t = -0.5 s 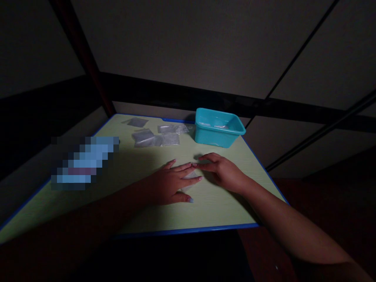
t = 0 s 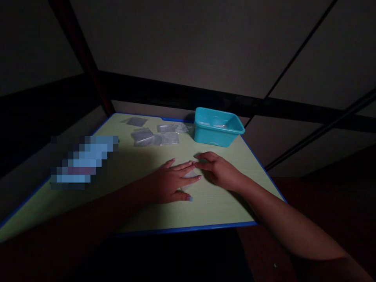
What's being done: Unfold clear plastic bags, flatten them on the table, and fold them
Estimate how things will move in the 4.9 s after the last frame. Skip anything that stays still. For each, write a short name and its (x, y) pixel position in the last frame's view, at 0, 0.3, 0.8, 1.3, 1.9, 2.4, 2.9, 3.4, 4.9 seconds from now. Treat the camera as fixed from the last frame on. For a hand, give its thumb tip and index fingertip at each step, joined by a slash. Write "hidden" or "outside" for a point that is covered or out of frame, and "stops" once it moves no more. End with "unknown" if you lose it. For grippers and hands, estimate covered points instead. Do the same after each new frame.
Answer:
right hand: (204, 170)/(192, 165) (203, 170)/(192, 163) (200, 171)/(194, 166) (196, 165)/(198, 166) (199, 163)/(199, 164) (199, 162)/(199, 164) (199, 162)/(198, 165) (200, 164)/(197, 165) (196, 178)/(188, 157)

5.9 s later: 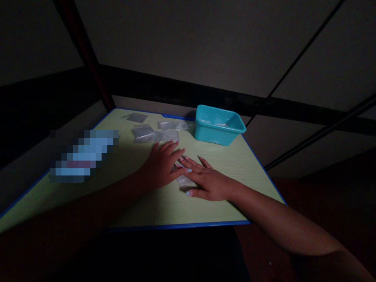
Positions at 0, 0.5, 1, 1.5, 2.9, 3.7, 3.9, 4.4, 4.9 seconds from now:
clear plastic bag: (184, 179) (184, 175) (184, 175) (184, 175) (185, 172) (181, 169) hidden hidden hidden
left hand: (186, 168)/(184, 151) (177, 156)/(182, 157) (177, 157)/(181, 158) (180, 157)/(181, 159) (174, 155)/(180, 157) (165, 154)/(166, 162) (163, 150)/(165, 158) (160, 146)/(162, 150) (159, 144)/(162, 146)
right hand: (187, 196)/(176, 169) (190, 189)/(178, 165) (193, 181)/(182, 172) (192, 186)/(182, 173) (187, 184)/(179, 164) (181, 179)/(176, 155) (167, 172)/(167, 148) (162, 172)/(163, 151) unknown

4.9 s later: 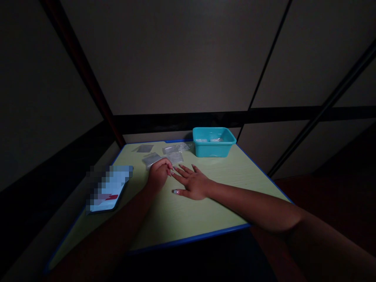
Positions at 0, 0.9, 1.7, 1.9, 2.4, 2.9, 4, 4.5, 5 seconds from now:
left hand: (168, 167)/(171, 169) (169, 160)/(166, 166) (162, 155)/(160, 168) (157, 153)/(159, 169) (155, 150)/(162, 169) (186, 177)/(178, 183) (193, 195)/(188, 194) (192, 195)/(187, 195) (192, 193)/(180, 195)

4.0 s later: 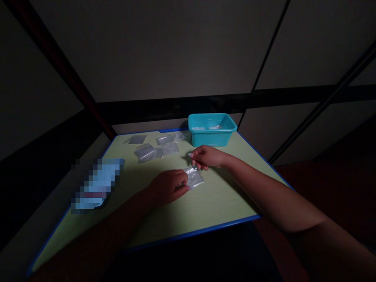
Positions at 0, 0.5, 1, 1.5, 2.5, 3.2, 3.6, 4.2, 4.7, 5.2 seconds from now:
left hand: (189, 188)/(184, 187) (188, 188)/(183, 189) (188, 186)/(175, 188) (188, 185)/(173, 190) (188, 185)/(173, 191) (189, 183)/(177, 191) (181, 173)/(174, 182) (178, 168)/(173, 179) (177, 167)/(173, 178) (181, 171)/(175, 175)
right hand: (188, 155)/(193, 166) (186, 159)/(188, 167) (189, 153)/(188, 161) (187, 157)/(187, 165) (186, 152)/(184, 158) unknown

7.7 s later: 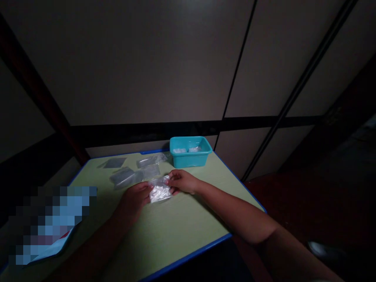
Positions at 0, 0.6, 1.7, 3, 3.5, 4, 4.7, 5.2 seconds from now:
clear plastic bag: (160, 190) (159, 185) (194, 142) (196, 149) stops
right hand: (162, 184)/(168, 181) (162, 182)/(167, 183) (198, 137)/(198, 138) (197, 149)/(194, 149) (197, 149)/(192, 145) (197, 148)/(194, 147) (196, 150)/(194, 151) (193, 152)/(194, 150)

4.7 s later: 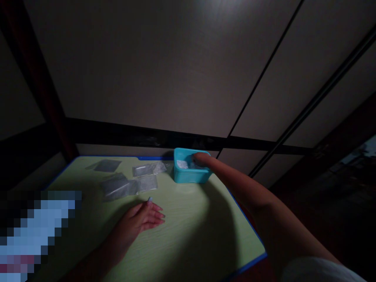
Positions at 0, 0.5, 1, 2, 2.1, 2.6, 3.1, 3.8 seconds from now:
clear plastic bag: (194, 164) (195, 164) (195, 164) (196, 157) (199, 152) (179, 195) (176, 201) (175, 209)
left hand: (155, 200)/(160, 211) (155, 200)/(160, 211) (155, 200)/(160, 211) (174, 197)/(173, 199) (177, 184)/(174, 182) (166, 186)/(179, 185) (167, 199)/(174, 193) (175, 204)/(179, 195)
right hand: (196, 164)/(194, 163) (193, 165)/(194, 163) (196, 162)/(194, 163) (197, 154)/(194, 151) (198, 151)/(196, 146) (176, 191)/(174, 186) (175, 186)/(168, 190) (189, 185)/(184, 178)

